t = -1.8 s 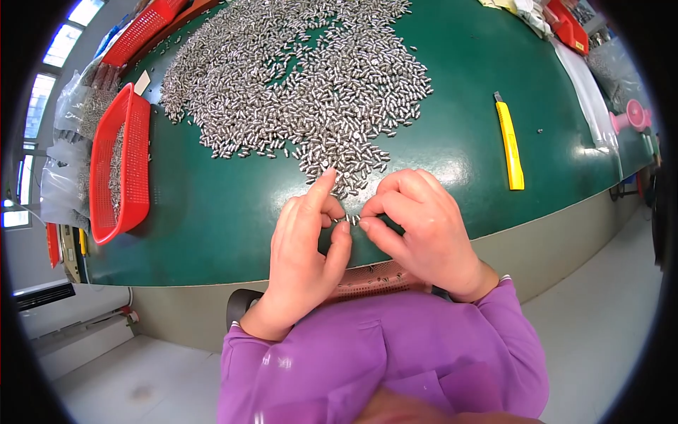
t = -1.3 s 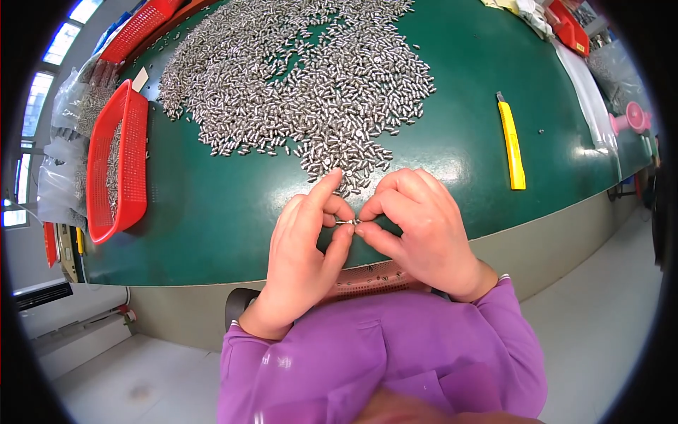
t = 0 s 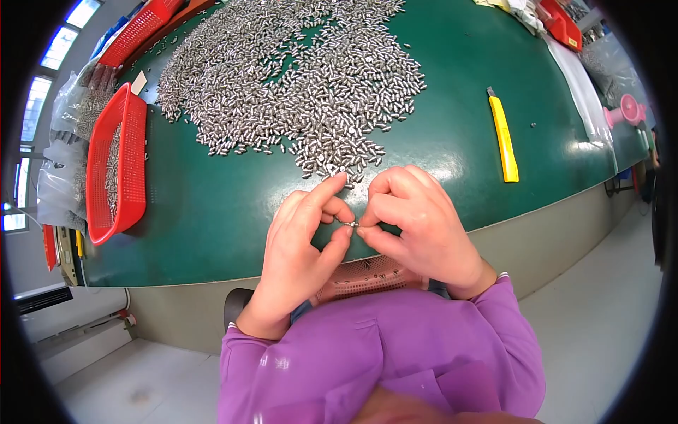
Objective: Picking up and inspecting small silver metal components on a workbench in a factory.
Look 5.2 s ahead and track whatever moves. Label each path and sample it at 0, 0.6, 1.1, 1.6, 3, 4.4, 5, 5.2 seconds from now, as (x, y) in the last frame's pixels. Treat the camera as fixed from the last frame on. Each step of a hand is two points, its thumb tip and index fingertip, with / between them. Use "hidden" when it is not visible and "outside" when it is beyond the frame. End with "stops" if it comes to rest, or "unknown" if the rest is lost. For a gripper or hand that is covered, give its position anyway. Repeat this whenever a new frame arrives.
left hand: (339, 229)/(344, 176) (333, 233)/(339, 172) (326, 225)/(324, 162) (325, 220)/(309, 155) (330, 226)/(327, 164) (329, 230)/(316, 171) (331, 226)/(314, 168) (333, 227)/(320, 168)
right hand: (369, 227)/(380, 222) (373, 228)/(369, 215) (355, 234)/(359, 227) (371, 225)/(368, 212) (359, 226)/(360, 207) (360, 224)/(362, 211) (354, 222)/(360, 213) (352, 224)/(359, 214)

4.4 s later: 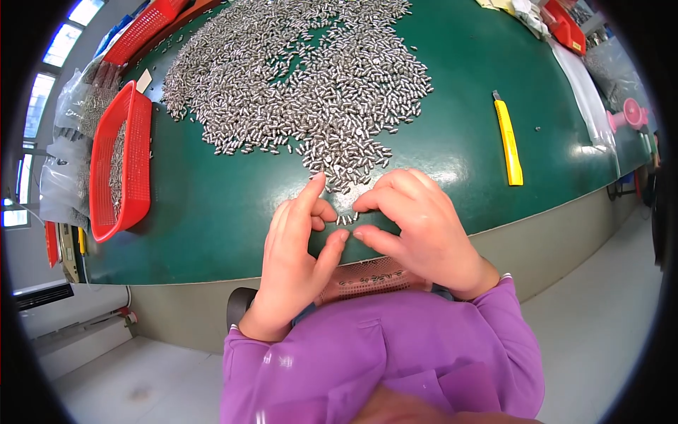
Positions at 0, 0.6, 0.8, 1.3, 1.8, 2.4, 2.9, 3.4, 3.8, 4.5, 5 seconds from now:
left hand: (335, 232)/(323, 172) (337, 227)/(321, 169) (338, 228)/(327, 169) (336, 230)/(334, 173) (328, 231)/(331, 177) (326, 230)/(321, 176) (329, 234)/(328, 176) (333, 235)/(331, 175) (332, 235)/(332, 176) (310, 219)/(326, 215) (327, 228)/(331, 191)
right hand: (366, 226)/(369, 213) (360, 223)/(366, 215) (358, 225)/(366, 216) (359, 226)/(364, 220) (365, 223)/(367, 215) (371, 220)/(372, 208) (378, 219)/(376, 207) (370, 222)/(368, 211) (365, 231)/(358, 218) (363, 234)/(356, 208) (363, 236)/(356, 208)

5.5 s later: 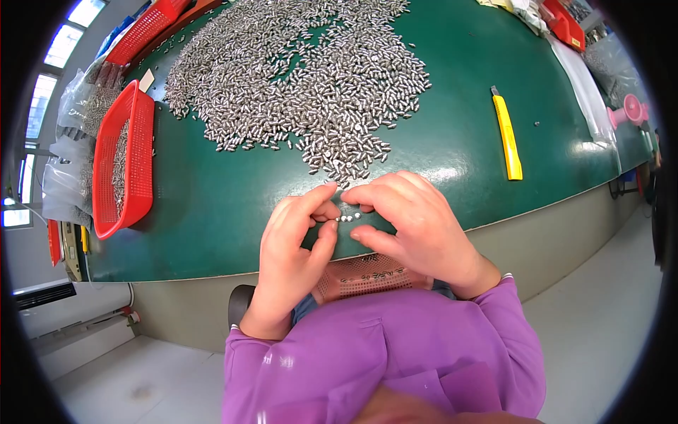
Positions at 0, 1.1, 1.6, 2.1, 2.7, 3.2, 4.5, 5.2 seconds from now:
small bunch of silver metal pins: hidden (350, 189) (356, 199) (349, 201) (351, 212) (350, 213) (346, 217) (344, 220)
left hand: (328, 225)/(333, 185) (342, 202)/(336, 151) (344, 212)/(346, 164) (343, 215)/(345, 169) (343, 220)/(346, 171) (340, 218)/(349, 176) (337, 230)/(337, 174) (336, 229)/(328, 172)
right hand: (362, 229)/(354, 200) (372, 193)/(368, 182) (373, 205)/(371, 193) (376, 218)/(367, 206) (373, 218)/(376, 204) (370, 219)/(370, 209) (367, 227)/(366, 214) (359, 226)/(363, 214)

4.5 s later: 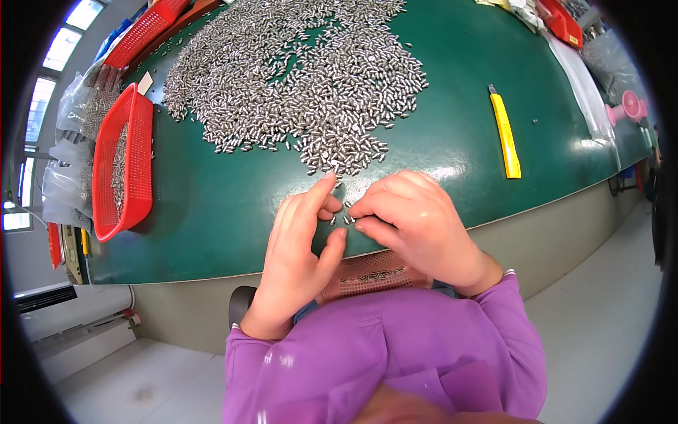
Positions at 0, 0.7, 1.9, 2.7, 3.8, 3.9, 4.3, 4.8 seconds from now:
left hand: (335, 230)/(334, 175) (334, 229)/(325, 173) (329, 233)/(326, 178) (321, 226)/(324, 175) (331, 195)/(322, 142) (332, 195)/(326, 142) (337, 200)/(330, 149) (333, 203)/(327, 151)
right hand: (365, 226)/(363, 214) (357, 226)/(361, 214) (361, 228)/(362, 219) (367, 222)/(360, 215) (371, 181)/(366, 171) (370, 181)/(367, 173) (364, 197)/(366, 186) (356, 196)/(361, 190)

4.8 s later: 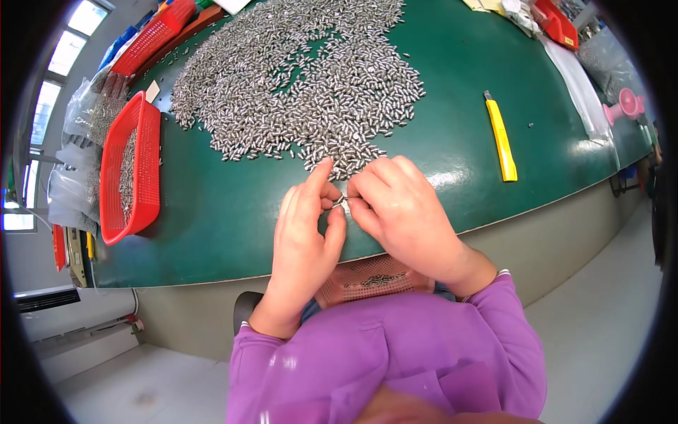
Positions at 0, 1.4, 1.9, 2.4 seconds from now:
left hand: (335, 209)/(329, 159) (328, 210)/(318, 164) (326, 210)/(311, 163) (329, 209)/(316, 159)

